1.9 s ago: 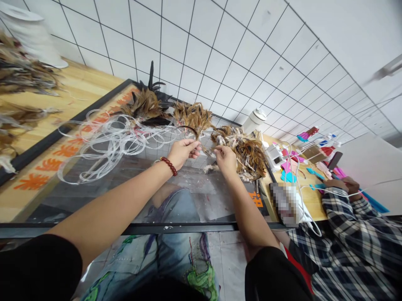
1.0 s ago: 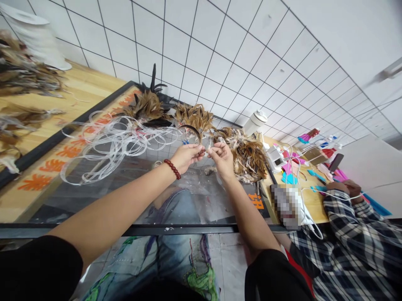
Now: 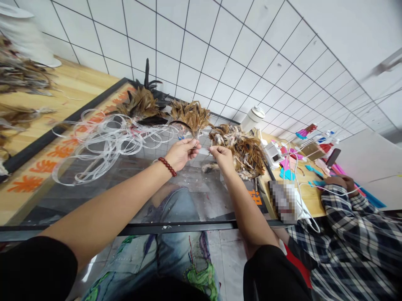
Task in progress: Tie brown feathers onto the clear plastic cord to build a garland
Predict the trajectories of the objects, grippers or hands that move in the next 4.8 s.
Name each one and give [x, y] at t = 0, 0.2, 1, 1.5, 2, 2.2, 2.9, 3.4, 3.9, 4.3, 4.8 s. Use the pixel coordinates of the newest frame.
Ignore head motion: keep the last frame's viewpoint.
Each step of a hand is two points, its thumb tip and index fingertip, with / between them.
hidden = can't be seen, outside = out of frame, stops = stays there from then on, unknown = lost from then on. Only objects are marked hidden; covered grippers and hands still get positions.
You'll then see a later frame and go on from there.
small bunch of brown feathers: [192, 132] [201, 137] [207, 140] [209, 140] [193, 130] [190, 130] [197, 134] stops
curved brown feather: hidden hidden hidden hidden hidden hidden [215, 155] [212, 139] [218, 145] hidden hidden
left hand: [199, 142]/[199, 144] [206, 151]/[203, 153] [207, 152]/[205, 157] [201, 149]/[202, 150] [196, 143]/[196, 144] [195, 142]/[194, 143] [202, 149]/[202, 150] stops
right hand: [209, 147]/[209, 149] [207, 148]/[204, 148] [206, 147]/[207, 147] [211, 145]/[209, 148] [218, 153]/[217, 150] [210, 167]/[210, 166] [219, 164]/[218, 162] [210, 149]/[211, 152] [222, 147]/[223, 147] [238, 149]/[239, 150] [234, 147]/[234, 147]

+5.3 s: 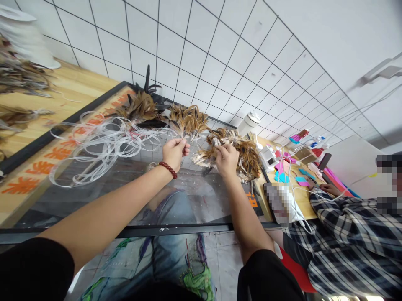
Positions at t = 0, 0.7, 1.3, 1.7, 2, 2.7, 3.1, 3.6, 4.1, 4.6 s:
small bunch of brown feathers: [183, 129] [183, 130] [184, 129] [182, 129] [191, 133] [202, 145] [209, 145] [202, 135] [192, 133] [193, 133]
left hand: [187, 140]/[186, 143] [187, 141]/[187, 143] [187, 141]/[186, 143] [187, 141]/[186, 143] [191, 142]/[190, 144] [207, 158]/[204, 159] [207, 156]/[204, 159] [202, 150]/[200, 153] [194, 145]/[194, 148] [193, 145]/[193, 147]
right hand: [218, 152]/[213, 147] [208, 159]/[210, 160] [214, 154]/[213, 153] [210, 161]/[208, 162] [213, 152]/[215, 151] [204, 152]/[205, 154] [214, 146]/[214, 147] [220, 149]/[219, 150] [215, 157]/[218, 156] [220, 150]/[221, 153]

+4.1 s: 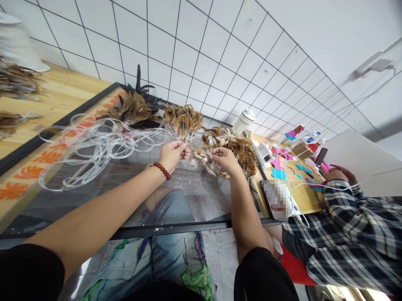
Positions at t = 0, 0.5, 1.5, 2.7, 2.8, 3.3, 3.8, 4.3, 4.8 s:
small bunch of brown feathers: [186, 132] [187, 132] [198, 143] [187, 134] stops
left hand: [188, 144]/[188, 147] [187, 144]/[187, 146] [197, 152]/[197, 155] [189, 146]/[191, 148] stops
right hand: [210, 156]/[213, 154] [214, 149]/[216, 151] [223, 141]/[223, 141] [220, 141]/[219, 143] [224, 140]/[222, 140] [215, 142]/[212, 142] [203, 163]/[208, 166] [213, 150]/[214, 150] [201, 149]/[205, 154]

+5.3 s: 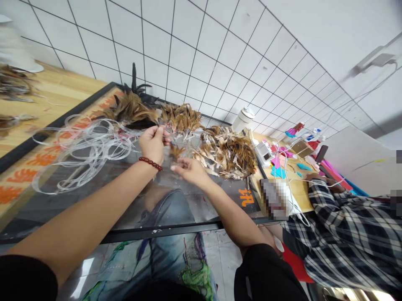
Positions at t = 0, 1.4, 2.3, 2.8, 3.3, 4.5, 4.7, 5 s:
small bunch of brown feathers: [153, 117] [184, 132] [199, 154] [202, 145] [194, 141] [201, 147] [198, 142] [204, 146]
fluffy brown feather: [176, 154] hidden [162, 151] stops
left hand: [164, 128]/[166, 129] [188, 144]/[189, 146] [199, 153]/[197, 156] [202, 156]/[200, 157] [199, 150]/[198, 151] [202, 156]/[201, 159] [202, 155]/[199, 160] [204, 161]/[202, 164]
right hand: [169, 169]/[172, 165] [208, 148]/[210, 151] [206, 145]/[209, 142] [211, 143]/[213, 141] [202, 151]/[203, 149] [220, 139]/[219, 140] [206, 149]/[206, 150] [201, 155]/[201, 158]

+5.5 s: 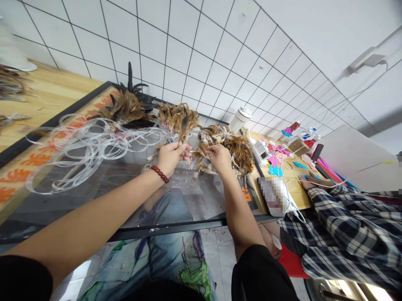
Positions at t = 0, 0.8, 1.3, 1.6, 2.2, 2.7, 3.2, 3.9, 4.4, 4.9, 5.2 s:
small bunch of brown feathers: [184, 130] [171, 127] [181, 129] [198, 144] [207, 139] [204, 140] [197, 140] [181, 129] [196, 143] [197, 138] [187, 132]
left hand: [190, 145]/[189, 149] [178, 140]/[178, 142] [184, 146]/[185, 147] [194, 154]/[195, 155] [192, 151]/[193, 152] [191, 152]/[193, 153] [198, 156]/[195, 160] [186, 144]/[186, 147] [194, 151]/[193, 155] [195, 152]/[193, 157] [191, 149]/[191, 151]
right hand: [206, 151]/[204, 151] [209, 151]/[206, 150] [202, 152]/[198, 151] [203, 150]/[200, 147] [201, 145]/[204, 152] [198, 146]/[200, 152] [201, 144]/[201, 147] [197, 156]/[193, 154] [205, 147]/[202, 144] [204, 143]/[208, 152] [202, 144]/[205, 151]

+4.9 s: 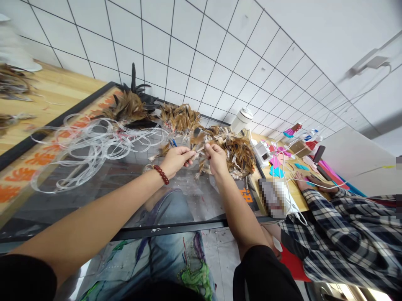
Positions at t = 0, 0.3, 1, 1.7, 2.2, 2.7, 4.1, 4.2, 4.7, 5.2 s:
small bunch of brown feathers: [199, 139] [190, 133] [199, 139] [205, 143] [186, 128] [188, 132] [197, 140] [200, 139] [187, 136] [189, 141]
left hand: [197, 153]/[195, 158] [193, 150]/[194, 152] [200, 153]/[196, 159] [202, 157]/[201, 159] [190, 144]/[188, 147] [193, 148]/[191, 151] [197, 153]/[194, 155] [198, 153]/[195, 155] [188, 148]/[188, 148] [192, 153]/[192, 153]
right hand: [207, 144]/[210, 153] [204, 144]/[207, 151] [203, 146]/[200, 148] [199, 147]/[198, 151] [196, 154]/[194, 153] [202, 153]/[197, 151] [195, 150]/[196, 155] [197, 150]/[196, 155] [203, 146]/[204, 148] [196, 150]/[198, 152]

